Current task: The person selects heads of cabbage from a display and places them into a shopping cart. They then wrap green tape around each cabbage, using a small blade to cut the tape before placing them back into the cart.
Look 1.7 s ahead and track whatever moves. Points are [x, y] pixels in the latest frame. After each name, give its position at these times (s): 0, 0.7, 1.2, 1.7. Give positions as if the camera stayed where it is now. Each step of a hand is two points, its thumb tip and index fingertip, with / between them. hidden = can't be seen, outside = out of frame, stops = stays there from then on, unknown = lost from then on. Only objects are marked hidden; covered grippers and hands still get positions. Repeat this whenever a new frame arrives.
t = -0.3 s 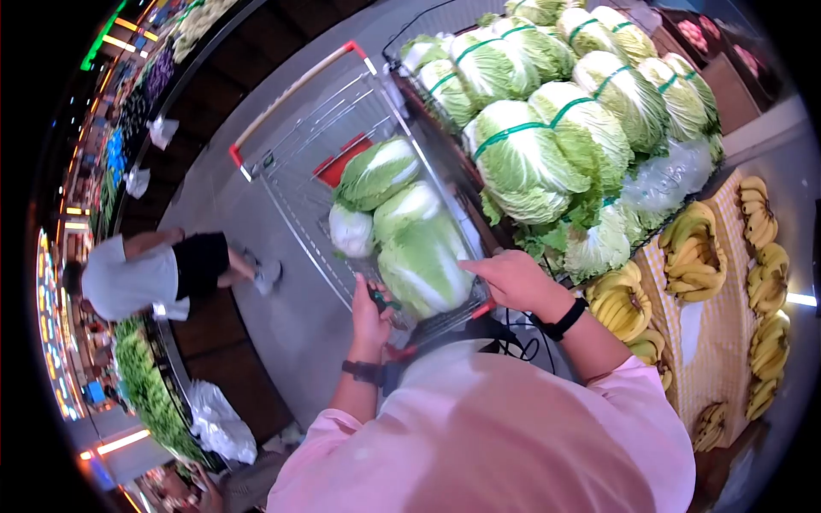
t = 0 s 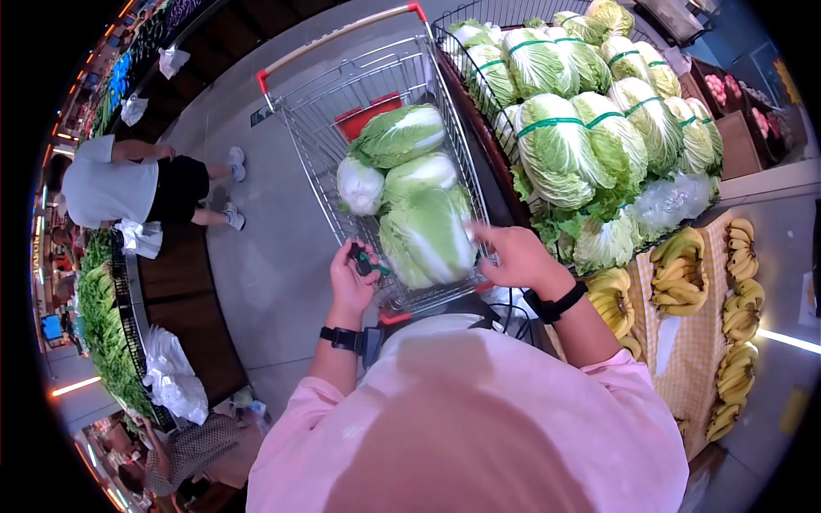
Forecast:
small dark cutter with green tape: [364, 263] [294, 284] [345, 305] [348, 295]
left hand: [348, 240]/[358, 246] [286, 267]/[291, 267] [343, 281]/[352, 276] [341, 279]/[350, 273]
right hand: [488, 255]/[472, 239] [447, 355]/[440, 327] [428, 325]/[444, 304] [443, 238]/[447, 224]

